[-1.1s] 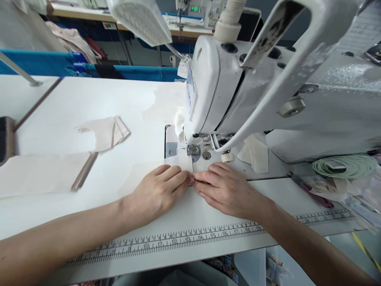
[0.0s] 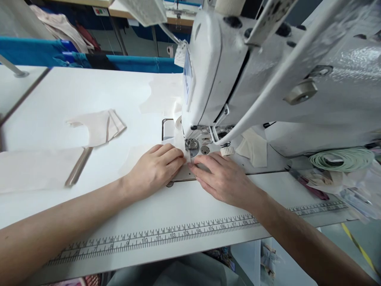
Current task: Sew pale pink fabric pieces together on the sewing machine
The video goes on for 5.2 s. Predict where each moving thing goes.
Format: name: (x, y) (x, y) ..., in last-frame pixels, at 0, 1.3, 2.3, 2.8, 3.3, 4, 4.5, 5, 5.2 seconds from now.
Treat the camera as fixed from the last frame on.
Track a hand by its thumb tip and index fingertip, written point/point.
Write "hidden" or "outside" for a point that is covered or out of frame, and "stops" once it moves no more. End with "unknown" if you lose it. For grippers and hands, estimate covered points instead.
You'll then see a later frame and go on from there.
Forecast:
pale pink fabric piece: (156, 146) (158, 147) (153, 149) (153, 141) (152, 139) (168, 141) (152, 142) stops
pale pink fabric piece: (95, 126) (95, 126) (95, 126) (95, 126) (95, 126) (95, 126) (104, 132) (100, 131) (90, 137)
left hand: (183, 164)/(186, 162) (183, 164)/(186, 163) (185, 174)/(186, 164) (182, 163)/(186, 155) (182, 161)/(187, 152) (185, 118)/(183, 113) (106, 126)/(108, 128) (89, 133)/(91, 136) (83, 139)/(88, 140)
right hand: (200, 173)/(190, 166) (203, 171)/(194, 165) (199, 168)/(189, 161) (198, 162)/(191, 153) (204, 146)/(209, 153) (208, 157)/(202, 153) (209, 162)/(204, 156) (209, 162)/(203, 158) (209, 162)/(202, 160)

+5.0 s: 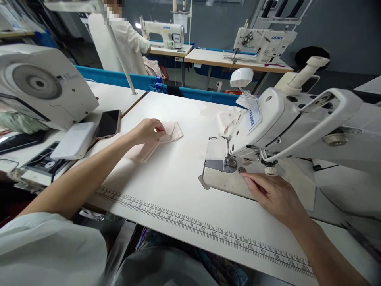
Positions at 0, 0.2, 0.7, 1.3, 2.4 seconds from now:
pale pink fabric piece: (167, 133) (165, 135) (211, 181) (221, 216) (217, 192)
left hand: (165, 133)/(162, 135) (168, 135)/(165, 136) (221, 169)/(215, 169) (215, 228)/(221, 214) (217, 240)/(228, 214)
right hand: (247, 179)/(241, 175) (248, 179)/(240, 176) (243, 187)/(235, 187) (238, 196)/(230, 194) (229, 190)/(215, 176)

